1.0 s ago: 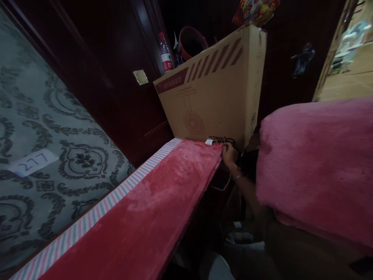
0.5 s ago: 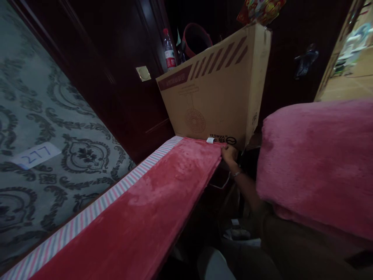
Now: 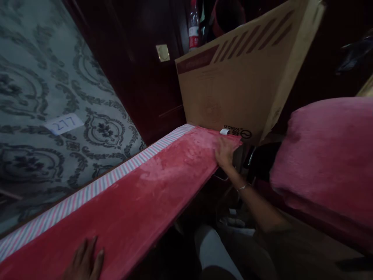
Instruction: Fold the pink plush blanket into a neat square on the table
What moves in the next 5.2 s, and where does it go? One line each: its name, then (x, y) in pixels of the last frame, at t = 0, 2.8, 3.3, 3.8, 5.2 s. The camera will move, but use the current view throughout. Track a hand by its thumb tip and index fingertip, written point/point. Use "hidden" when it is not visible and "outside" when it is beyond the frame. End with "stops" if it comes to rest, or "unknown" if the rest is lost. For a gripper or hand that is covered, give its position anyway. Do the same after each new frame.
pink plush blanket: (140, 208) (140, 223) (148, 209) (160, 201) (168, 191)
right hand: (216, 148)/(219, 139) (152, 265)/(158, 259) (122, 256)/(115, 243) (134, 211)/(133, 205) (134, 207)/(132, 196)

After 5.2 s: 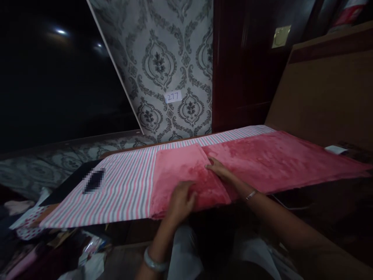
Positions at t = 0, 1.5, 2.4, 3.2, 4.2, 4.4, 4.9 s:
pink plush blanket: (245, 167) (231, 171) (206, 175) (219, 172) (237, 169) (234, 171) (229, 170)
left hand: (193, 192)/(195, 184) (154, 215)/(152, 198) (149, 217)/(149, 204) (141, 208)/(140, 198) (174, 166)/(171, 158) (173, 166)/(168, 159) (172, 168)/(169, 160)
right hand: (204, 166)/(203, 159) (180, 156)/(176, 153) (153, 153)/(158, 153) (190, 144)/(189, 140) (183, 161)/(185, 149) (182, 170)/(186, 159) (178, 153)/(181, 148)

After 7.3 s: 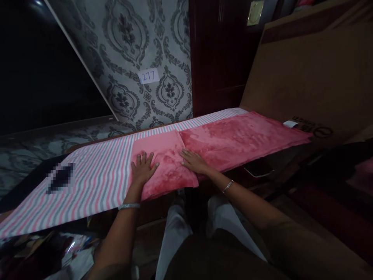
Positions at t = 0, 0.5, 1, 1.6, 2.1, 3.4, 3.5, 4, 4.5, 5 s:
right hand: (181, 163)/(179, 153) (186, 159)/(183, 151) (187, 158)/(183, 152) (183, 155)/(181, 145) (176, 145)/(175, 137) (161, 140)/(166, 134) (163, 142)/(168, 136) (163, 143)/(168, 136) (163, 143)/(167, 136) (167, 142)/(167, 136)

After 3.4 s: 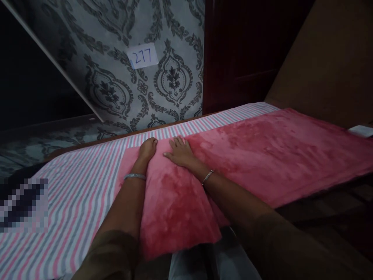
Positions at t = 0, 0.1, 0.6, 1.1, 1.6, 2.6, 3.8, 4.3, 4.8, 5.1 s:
pink plush blanket: (230, 167) (230, 167) (227, 169) (225, 172) (225, 172) (219, 174) (228, 170) (228, 169) (233, 171) (232, 169)
left hand: (155, 140)/(157, 142) (153, 141)/(156, 141) (139, 148)/(137, 144) (136, 153)/(132, 149) (178, 171)/(173, 154) (140, 154)/(136, 149) (185, 201)/(180, 177) (137, 194)/(136, 177) (160, 211)/(157, 189) (119, 222)/(116, 203)
right hand: (160, 150)/(168, 139) (164, 152)/(170, 141) (163, 153)/(170, 141) (164, 153)/(169, 142) (169, 151)/(170, 142) (164, 162)/(164, 151) (163, 161)/(164, 150) (166, 171)/(164, 161) stops

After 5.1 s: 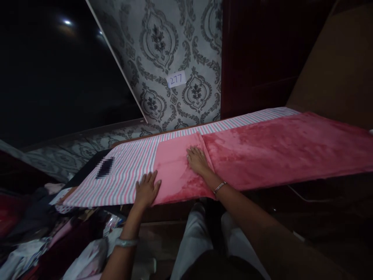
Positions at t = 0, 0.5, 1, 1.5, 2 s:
left hand: (158, 181)/(155, 172) (196, 158)/(196, 151) (164, 148)/(161, 144) (190, 143)/(189, 138) (169, 144)/(166, 139)
right hand: (188, 156)/(187, 150) (195, 161)/(193, 152) (195, 164)/(193, 154) (194, 152)/(193, 144) (195, 153)/(195, 145)

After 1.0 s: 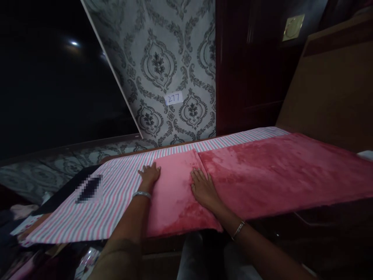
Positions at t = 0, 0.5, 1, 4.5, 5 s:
pink plush blanket: (239, 181) (234, 184) (235, 181) (215, 177) (211, 180)
left hand: (161, 166)/(157, 162) (188, 161)/(187, 155) (166, 162)/(163, 156) (191, 168)/(191, 161) (193, 169)/(192, 161)
right hand: (194, 185)/(192, 173) (193, 172)/(192, 163) (194, 173)/(193, 164) unknown

